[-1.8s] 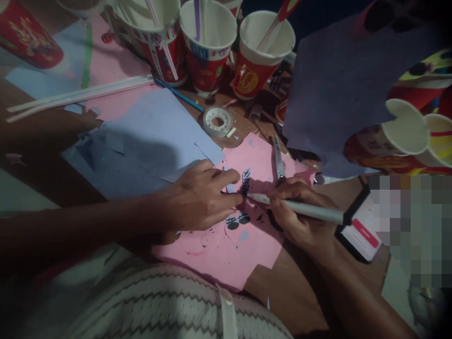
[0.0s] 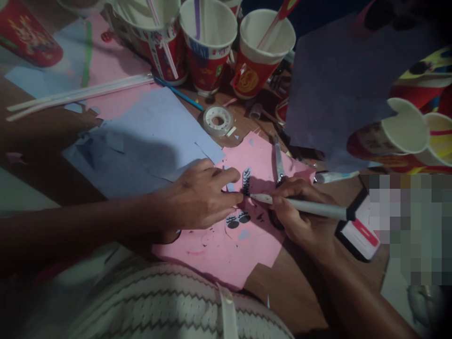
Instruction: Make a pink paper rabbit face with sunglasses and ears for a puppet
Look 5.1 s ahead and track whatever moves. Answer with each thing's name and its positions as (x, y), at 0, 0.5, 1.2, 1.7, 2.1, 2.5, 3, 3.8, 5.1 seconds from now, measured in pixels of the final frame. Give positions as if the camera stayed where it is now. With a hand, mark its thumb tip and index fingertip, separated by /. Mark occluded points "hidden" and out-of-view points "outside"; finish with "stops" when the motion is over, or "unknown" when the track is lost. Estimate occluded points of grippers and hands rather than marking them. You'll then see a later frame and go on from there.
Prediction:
white marker pen with black end: (302, 205) (313, 199) (325, 195) (323, 208) (309, 208) (289, 198) (285, 207) (289, 198) (278, 189)
blue paper ear strip with black pattern: (246, 181) (246, 181) (246, 181) (246, 181) (246, 181) (246, 181) (244, 181) (252, 169) (252, 169)
left hand: (233, 206)/(239, 199) (233, 205)/(237, 200) (206, 169)/(223, 176) (207, 194)/(225, 192) (215, 202)/(231, 201) (214, 196)/(230, 196) (214, 194)/(227, 196) (212, 193)/(227, 196) (206, 201)/(230, 196)
right hand: (275, 196)/(277, 206) (287, 190)/(286, 186) (302, 189)/(303, 177) (310, 205)/(297, 194) (286, 199)/(278, 191) (267, 190)/(264, 182) (268, 204)/(259, 180) (275, 190)/(265, 182) (262, 184)/(257, 179)

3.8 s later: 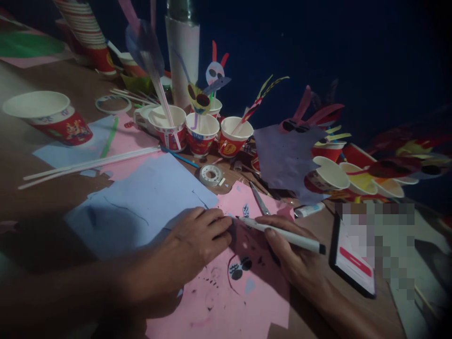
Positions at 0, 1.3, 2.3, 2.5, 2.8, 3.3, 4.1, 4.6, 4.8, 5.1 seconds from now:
white marker pen with black end: (280, 234) (270, 227) (270, 229) (269, 228) (270, 228) stops
left hand: (214, 240)/(228, 242) (208, 251)/(231, 242) (203, 254)/(229, 242) (205, 253)/(229, 242) (205, 254)/(230, 242) (206, 253)/(229, 241) (207, 251)/(230, 241) (206, 253)/(230, 242) (207, 251)/(229, 242) (206, 249)/(229, 240)
right hand: (267, 228)/(258, 222) (256, 224)/(251, 220) stops

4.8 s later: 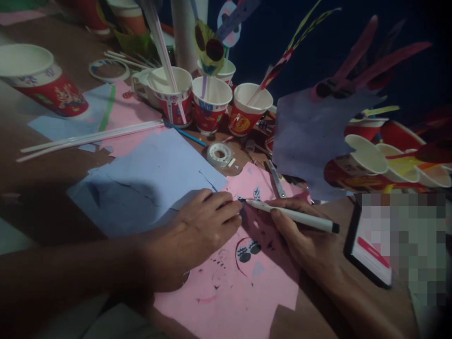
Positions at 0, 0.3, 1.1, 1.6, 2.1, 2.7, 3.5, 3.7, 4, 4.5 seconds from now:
left hand: (213, 233)/(237, 224) (213, 230)/(237, 222) (221, 226)/(238, 221) (223, 229)/(240, 225) (217, 235)/(241, 227) (217, 233)/(239, 227) (217, 234)/(238, 228) (217, 235)/(239, 229) (217, 234)/(239, 229) (218, 239)/(239, 231)

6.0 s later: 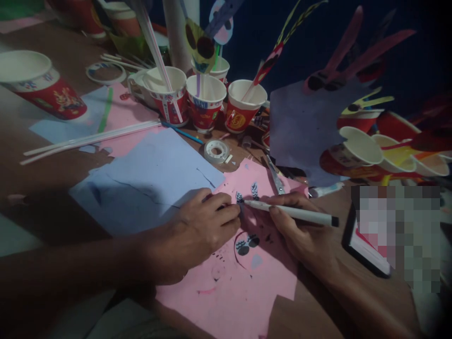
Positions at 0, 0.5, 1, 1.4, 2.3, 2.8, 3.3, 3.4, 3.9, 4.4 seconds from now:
white marker pen with black end: (290, 211) (288, 214) (284, 214) (288, 211) (290, 210) (290, 213) (296, 211) (300, 211) (295, 211) (286, 212)

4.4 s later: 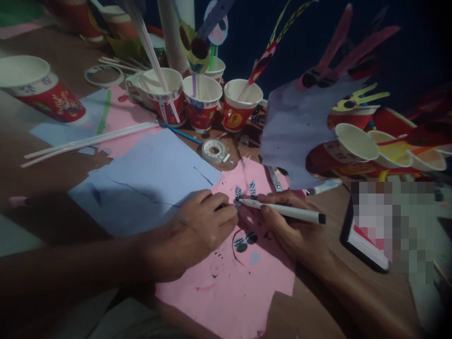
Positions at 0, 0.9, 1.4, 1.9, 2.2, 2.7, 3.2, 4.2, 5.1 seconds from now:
left hand: (214, 233)/(236, 223) (217, 228)/(237, 222) (219, 227)/(236, 222) (219, 229)/(237, 223) (220, 229)/(237, 223) (226, 226)/(237, 222) stops
right hand: (264, 204)/(260, 204) (268, 203)/(265, 203) (266, 204)/(264, 205) (270, 204)/(268, 203) (267, 208)/(264, 209) (262, 208)/(260, 209) (265, 206)/(260, 209) (267, 206)/(263, 208) (268, 208)/(267, 213)

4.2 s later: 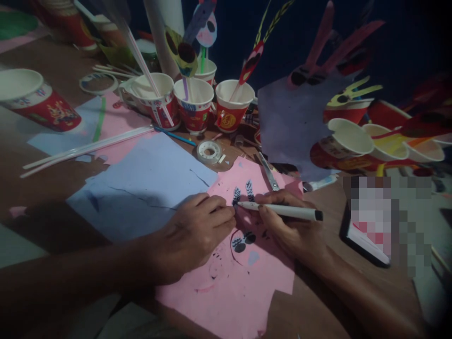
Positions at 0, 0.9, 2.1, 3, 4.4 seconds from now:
white marker pen with black end: (280, 209) (282, 212) (291, 205) (281, 212) (285, 212)
right hand: (263, 205)/(259, 207) (264, 207)/(263, 212) (269, 201)/(268, 196) (261, 208)/(260, 209) (265, 207)/(263, 209)

